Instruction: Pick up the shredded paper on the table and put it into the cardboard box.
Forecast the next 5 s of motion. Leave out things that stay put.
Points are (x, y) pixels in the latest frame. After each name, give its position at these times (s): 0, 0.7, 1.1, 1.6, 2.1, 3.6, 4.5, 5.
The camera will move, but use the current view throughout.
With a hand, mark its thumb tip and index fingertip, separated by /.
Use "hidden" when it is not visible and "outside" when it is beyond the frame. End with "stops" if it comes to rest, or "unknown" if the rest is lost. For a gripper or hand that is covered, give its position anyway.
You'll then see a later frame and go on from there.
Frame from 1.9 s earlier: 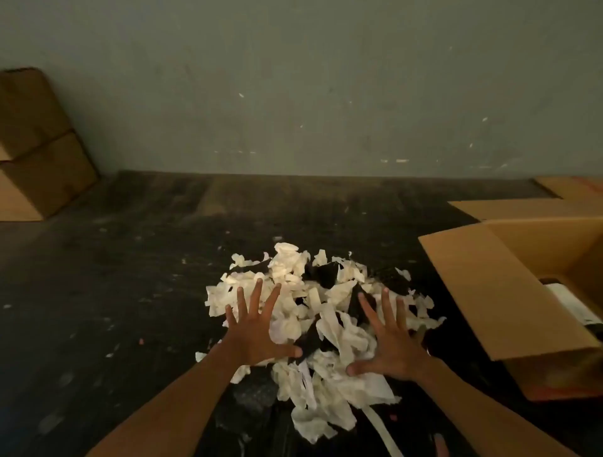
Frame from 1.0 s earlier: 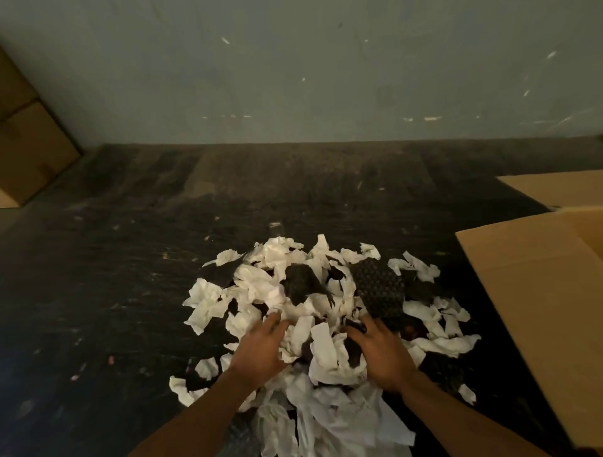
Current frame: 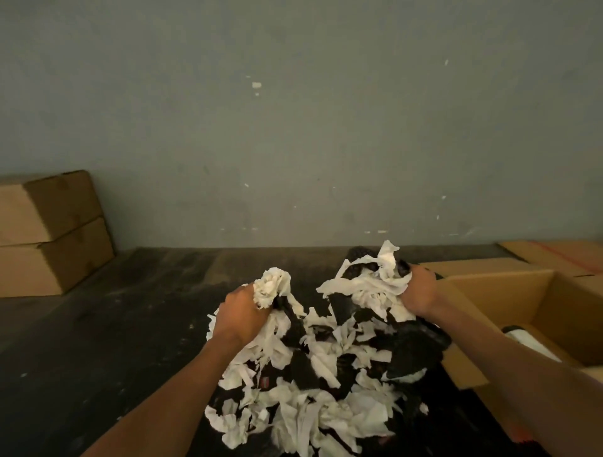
bunch of shredded white paper and black wrap: (344, 292) (474, 271) (530, 281) (543, 331) (532, 344) (547, 346) (538, 343) (538, 343)
left hand: (272, 297)/(265, 295) (421, 266)/(408, 268) (513, 276)/(497, 276) (556, 339)/(512, 297) (566, 374)/(522, 344) (537, 338)/(512, 336) (484, 299)/(473, 283) (354, 362)/(337, 340)
right hand: (387, 283)/(388, 277) (540, 259)/(547, 261) (588, 276)/(582, 270) (563, 313)/(558, 283) (569, 357)/(532, 324) (554, 321)/(537, 312) (570, 313)/(565, 296) (420, 357)/(407, 327)

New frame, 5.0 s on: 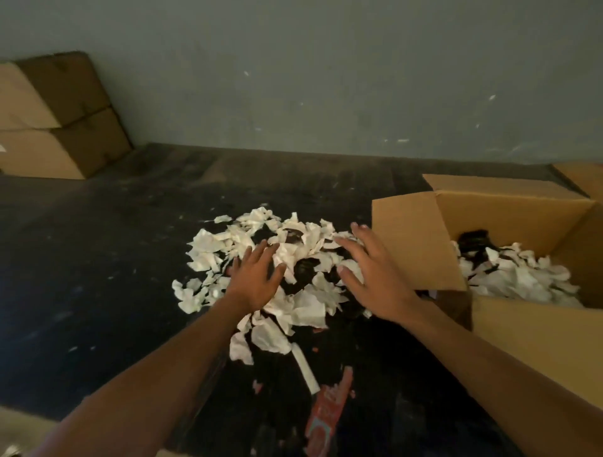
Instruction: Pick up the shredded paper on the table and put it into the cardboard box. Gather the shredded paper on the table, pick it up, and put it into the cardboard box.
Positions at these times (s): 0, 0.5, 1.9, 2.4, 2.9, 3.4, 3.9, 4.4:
bunch of shredded white paper and black scraps: (283, 264) (283, 264) (266, 258) (264, 246) (264, 253) (261, 287) (266, 278) (267, 221)
left hand: (284, 264)/(277, 242) (202, 366)/(181, 320) (239, 261)/(240, 251) (242, 232)/(231, 202) (247, 248)/(250, 226) (242, 315)/(251, 268) (237, 291)/(242, 269) (219, 226)/(216, 223)
right hand: (338, 266)/(335, 236) (287, 418)/(296, 357) (287, 255)/(287, 270) (292, 210)/(306, 208) (270, 243)/(276, 235) (275, 304)/(278, 272) (293, 291)/(286, 276) (289, 222)/(294, 221)

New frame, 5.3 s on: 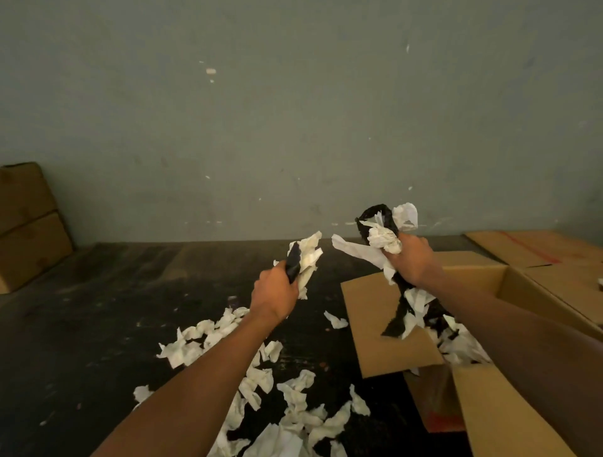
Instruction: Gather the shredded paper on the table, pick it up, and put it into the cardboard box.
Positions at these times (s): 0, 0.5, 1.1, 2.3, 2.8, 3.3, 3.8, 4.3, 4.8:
bunch of shredded white paper and black scraps: (358, 250) (450, 260) (481, 330) (482, 342) (467, 348) (472, 338) (479, 333) stops
left hand: (298, 277)/(291, 267) (428, 268)/(420, 265) (495, 338)/(451, 301) (473, 325)/(444, 298) (477, 344)/(438, 312) (494, 375)/(445, 344) (467, 290)/(449, 280) (360, 360)/(337, 329) outside
right hand: (380, 243)/(387, 247) (472, 267)/(472, 265) (485, 303)/(480, 288) (469, 298)/(462, 292) (448, 317)/(440, 310) (522, 384)/(512, 388) (483, 288)/(476, 276) (395, 347)/(391, 313) outside

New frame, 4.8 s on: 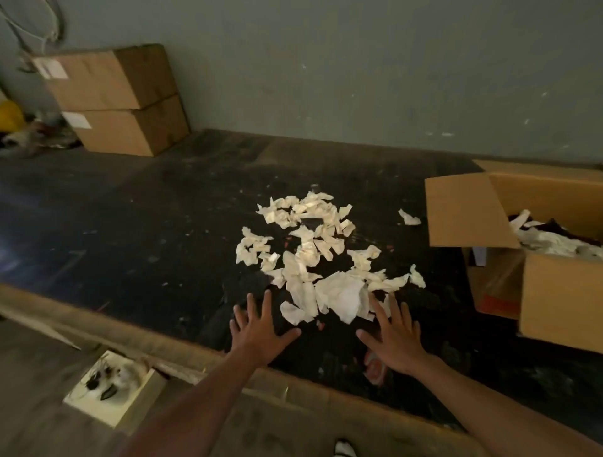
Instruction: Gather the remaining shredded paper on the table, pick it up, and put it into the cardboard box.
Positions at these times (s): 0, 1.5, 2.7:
bunch of crumpled white paper and bubble wrap: (316, 264) (308, 232) (315, 225)
left hand: (301, 329)/(266, 287) (289, 240)/(283, 231) (301, 213)/(295, 196)
right hand: (356, 330)/(370, 292) (336, 243)/(340, 239) (340, 195)/(345, 198)

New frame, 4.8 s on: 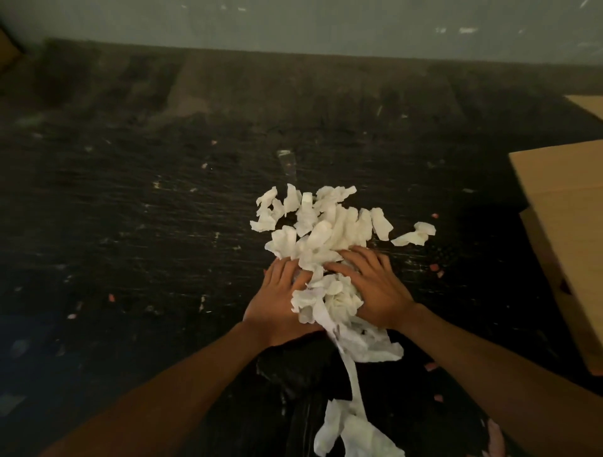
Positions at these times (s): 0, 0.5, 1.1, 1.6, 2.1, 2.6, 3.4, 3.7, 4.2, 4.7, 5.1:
bunch of crumpled white paper and bubble wrap: (330, 297) (325, 273) (364, 225) (583, 155) outside outside outside outside outside outside outside
left hand: (331, 319)/(313, 267) (298, 294)/(290, 267) (254, 244)/(243, 219) (360, 172)/(342, 123) outside outside outside outside outside outside outside
right hand: (334, 303)/(326, 262) (345, 292)/(345, 263) (414, 239)/(416, 221) outside outside outside outside outside outside outside outside

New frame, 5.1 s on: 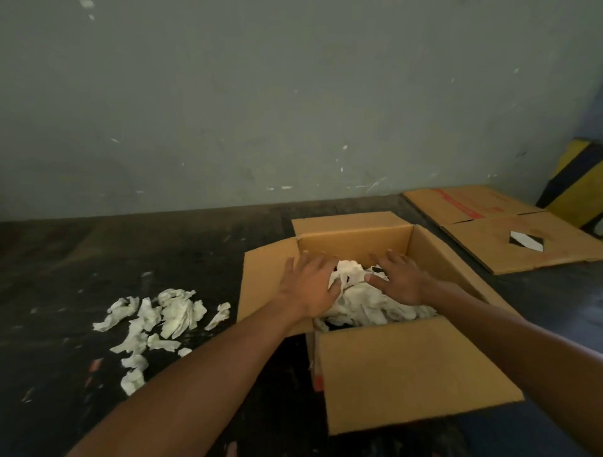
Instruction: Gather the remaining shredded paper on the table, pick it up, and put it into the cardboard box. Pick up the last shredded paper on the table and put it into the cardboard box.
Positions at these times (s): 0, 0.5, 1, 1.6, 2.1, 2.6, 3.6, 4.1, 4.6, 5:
small bunch of shredded white paper: (160, 325) (160, 325) (160, 325) (155, 332) (162, 332) (143, 339) (132, 366) (143, 356) (150, 353) (154, 342)
left hand: (339, 279)/(337, 255) (144, 413)/(138, 360) outside (137, 390)/(100, 362) (108, 328)/(99, 304) (111, 344)/(105, 315) (89, 395)/(103, 330) (122, 401)/(131, 335) (126, 362)/(132, 333) (116, 355)/(120, 340)
right hand: (361, 273)/(370, 253) (212, 378)/(222, 325) outside (163, 373)/(174, 337) (198, 299)/(216, 287) (150, 313)/(154, 310) (140, 370)/(164, 322) (138, 390)/(141, 334) (156, 362)/(152, 340) (167, 339)/(167, 325)

